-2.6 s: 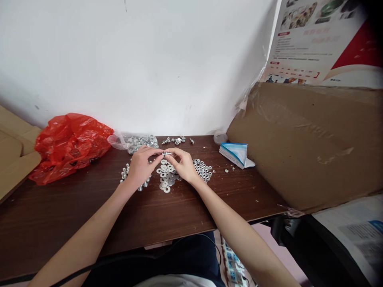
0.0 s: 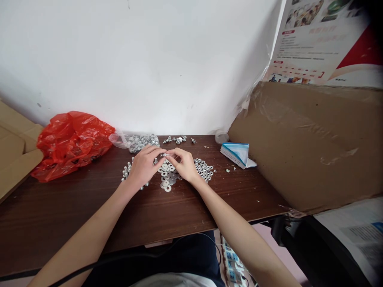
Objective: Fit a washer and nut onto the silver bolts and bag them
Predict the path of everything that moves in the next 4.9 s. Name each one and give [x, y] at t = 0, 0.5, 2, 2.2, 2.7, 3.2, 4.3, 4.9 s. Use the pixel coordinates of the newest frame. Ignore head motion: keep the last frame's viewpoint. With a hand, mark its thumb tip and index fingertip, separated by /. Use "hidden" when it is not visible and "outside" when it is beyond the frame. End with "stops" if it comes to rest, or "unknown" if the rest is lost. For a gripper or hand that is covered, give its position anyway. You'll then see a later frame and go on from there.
silver bolt with washer and nut: [165, 155] [165, 155] [175, 156] [175, 156] hidden hidden hidden hidden
silver bolt: hidden hidden hidden hidden hidden hidden [159, 147] [165, 153]
left hand: [165, 157]/[167, 153] [163, 156]/[167, 154] [162, 155]/[166, 156] [161, 155]/[164, 156] [159, 161]/[160, 155] [156, 161]/[158, 161] [161, 148]/[161, 150] [164, 154]/[166, 154]
right hand: [167, 156]/[164, 155] [166, 156]/[165, 155] [177, 153]/[175, 154] [177, 153]/[175, 153] [171, 158]/[168, 157] [171, 162]/[168, 161] [173, 162]/[170, 162] [170, 168]/[170, 167]

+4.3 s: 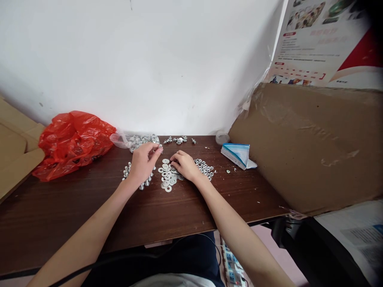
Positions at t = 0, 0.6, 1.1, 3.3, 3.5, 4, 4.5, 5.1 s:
silver bolt: [160, 147] [166, 153] stops
flat silver washer: hidden [170, 167] [169, 153] [166, 152] stops
silver hex nut: hidden hidden hidden hidden hidden [176, 144] [166, 148] [167, 151]
left hand: [162, 149]/[161, 150] [165, 154]/[167, 154] [167, 158]/[168, 148] [167, 156]/[168, 150] [169, 156]/[169, 150] [168, 156]/[167, 150] [166, 154]/[166, 149] [168, 156]/[164, 148]
right hand: [173, 162]/[170, 162] [171, 168]/[171, 167] [173, 151]/[171, 152] [190, 165]/[193, 168] [186, 169]/[187, 170] [176, 146]/[175, 145] [166, 148]/[165, 147] [168, 151]/[169, 147]

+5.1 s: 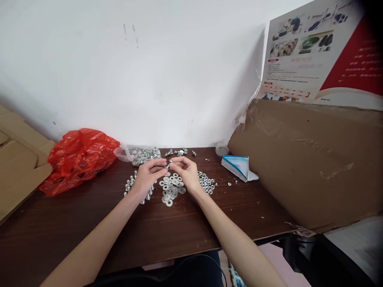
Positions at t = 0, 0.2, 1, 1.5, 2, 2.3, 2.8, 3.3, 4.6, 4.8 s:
left hand: [170, 170]/[166, 161] [170, 170]/[168, 164] [169, 170]/[170, 168] [170, 171]/[171, 167] [170, 170]/[173, 167] [171, 170]/[173, 168] [171, 170]/[174, 169] [170, 169]/[173, 165] stops
right hand: [170, 165]/[171, 160] [170, 165]/[172, 161] [173, 163]/[173, 161] [173, 163]/[173, 163] [173, 164]/[175, 165] [174, 164]/[176, 165] [175, 161]/[176, 165] [174, 163]/[173, 163] [173, 160]/[170, 165] [176, 158]/[173, 167]

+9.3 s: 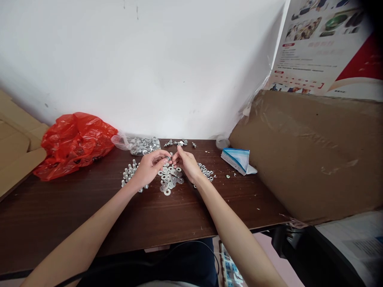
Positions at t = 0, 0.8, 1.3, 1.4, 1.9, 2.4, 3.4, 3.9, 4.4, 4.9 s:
right hand: [177, 145]/[173, 159] [171, 155]/[166, 153] [172, 154]/[169, 155] [171, 154]/[169, 156] [171, 154]/[168, 156] [171, 155]/[168, 156] [169, 155]/[165, 155] [168, 155]/[170, 163] [170, 152]/[179, 162] [169, 152]/[179, 163]

